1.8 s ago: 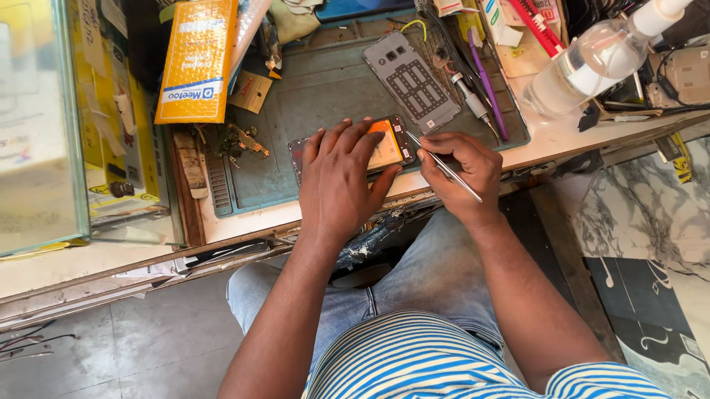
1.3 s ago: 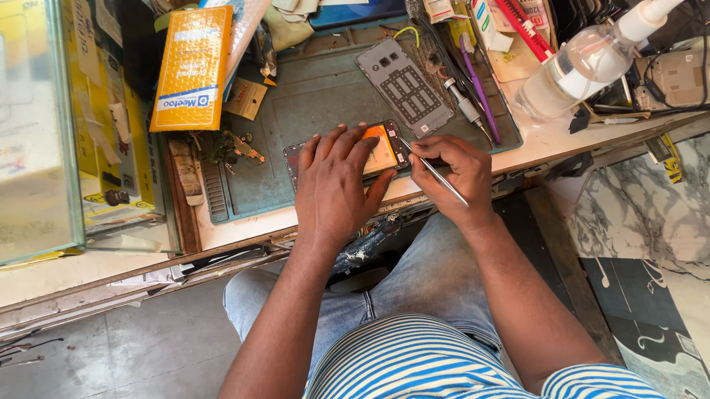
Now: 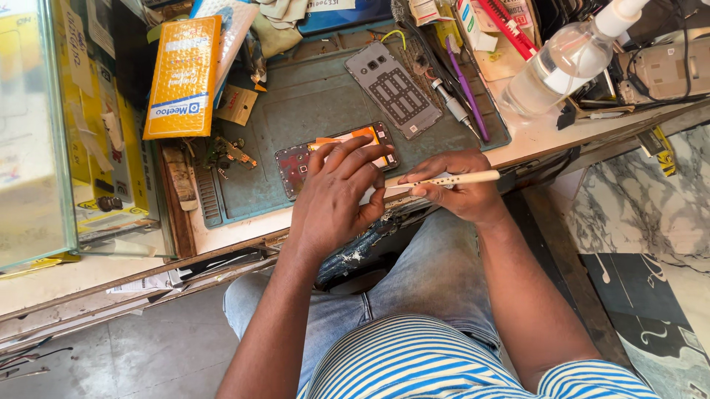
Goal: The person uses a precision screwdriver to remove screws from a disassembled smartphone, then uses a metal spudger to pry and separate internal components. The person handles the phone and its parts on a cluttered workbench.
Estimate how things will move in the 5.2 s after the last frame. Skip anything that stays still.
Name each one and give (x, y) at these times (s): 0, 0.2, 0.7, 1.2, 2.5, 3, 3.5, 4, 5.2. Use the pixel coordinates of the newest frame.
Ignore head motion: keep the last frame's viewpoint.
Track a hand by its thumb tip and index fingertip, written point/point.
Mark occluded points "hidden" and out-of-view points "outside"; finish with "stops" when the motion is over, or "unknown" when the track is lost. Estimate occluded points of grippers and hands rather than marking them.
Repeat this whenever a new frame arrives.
metal tweezers: (446, 181) (463, 170) (446, 143) (430, 154) (423, 160) (428, 160) (414, 163) (434, 159) (418, 164)
left hand: (378, 190)/(376, 183) (374, 196)/(369, 191) (389, 180)/(365, 161) (385, 176)/(357, 135) stops
right hand: (416, 191)/(414, 180) (435, 176)/(431, 173) (415, 139)/(419, 123) (402, 142)/(411, 138) (397, 141)/(410, 142) (400, 142)/(412, 145) (394, 141)/(404, 141) (403, 141)/(412, 143) (393, 143)/(404, 144)

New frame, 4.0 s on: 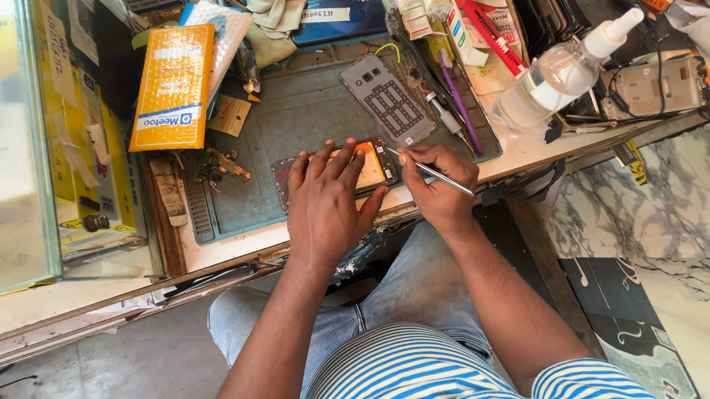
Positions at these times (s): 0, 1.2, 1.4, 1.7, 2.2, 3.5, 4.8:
metal tweezers: (433, 172) (417, 177) (425, 173) (423, 176) (414, 179) (442, 170) (434, 159)
left hand: (381, 189)/(357, 150) (381, 188)/(357, 151) (380, 188)/(357, 151) (381, 189)/(357, 150) (381, 189)/(358, 152) (382, 136)/(376, 135) (420, 206)/(393, 208)

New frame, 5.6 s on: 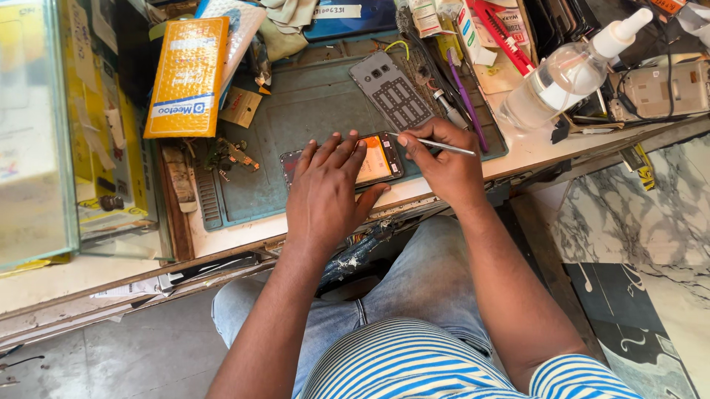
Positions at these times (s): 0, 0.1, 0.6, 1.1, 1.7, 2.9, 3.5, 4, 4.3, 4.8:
metal tweezers: (434, 144) (433, 145) (433, 140) (450, 158) (475, 144) (474, 138) (473, 138) (467, 141) (468, 145) (471, 148)
black intact smartphone: hidden hidden hidden hidden hidden outside outside (151, 278) (257, 249) (323, 226)
left hand: (385, 187)/(359, 143) (385, 187)/(359, 142) (386, 187)/(361, 141) (391, 167)/(385, 146) (399, 199)/(387, 204) outside outside outside/(14, 174) (131, 229)/(208, 136) (259, 183)/(293, 144)
right hand: (402, 137)/(407, 140) (401, 138)/(407, 140) (399, 135)/(405, 136) (416, 153)/(417, 153) (462, 138)/(456, 148) (463, 132)/(453, 141) (461, 131)/(449, 139) (453, 132)/(446, 139) (454, 137)/(446, 140) (454, 141)/(443, 143)

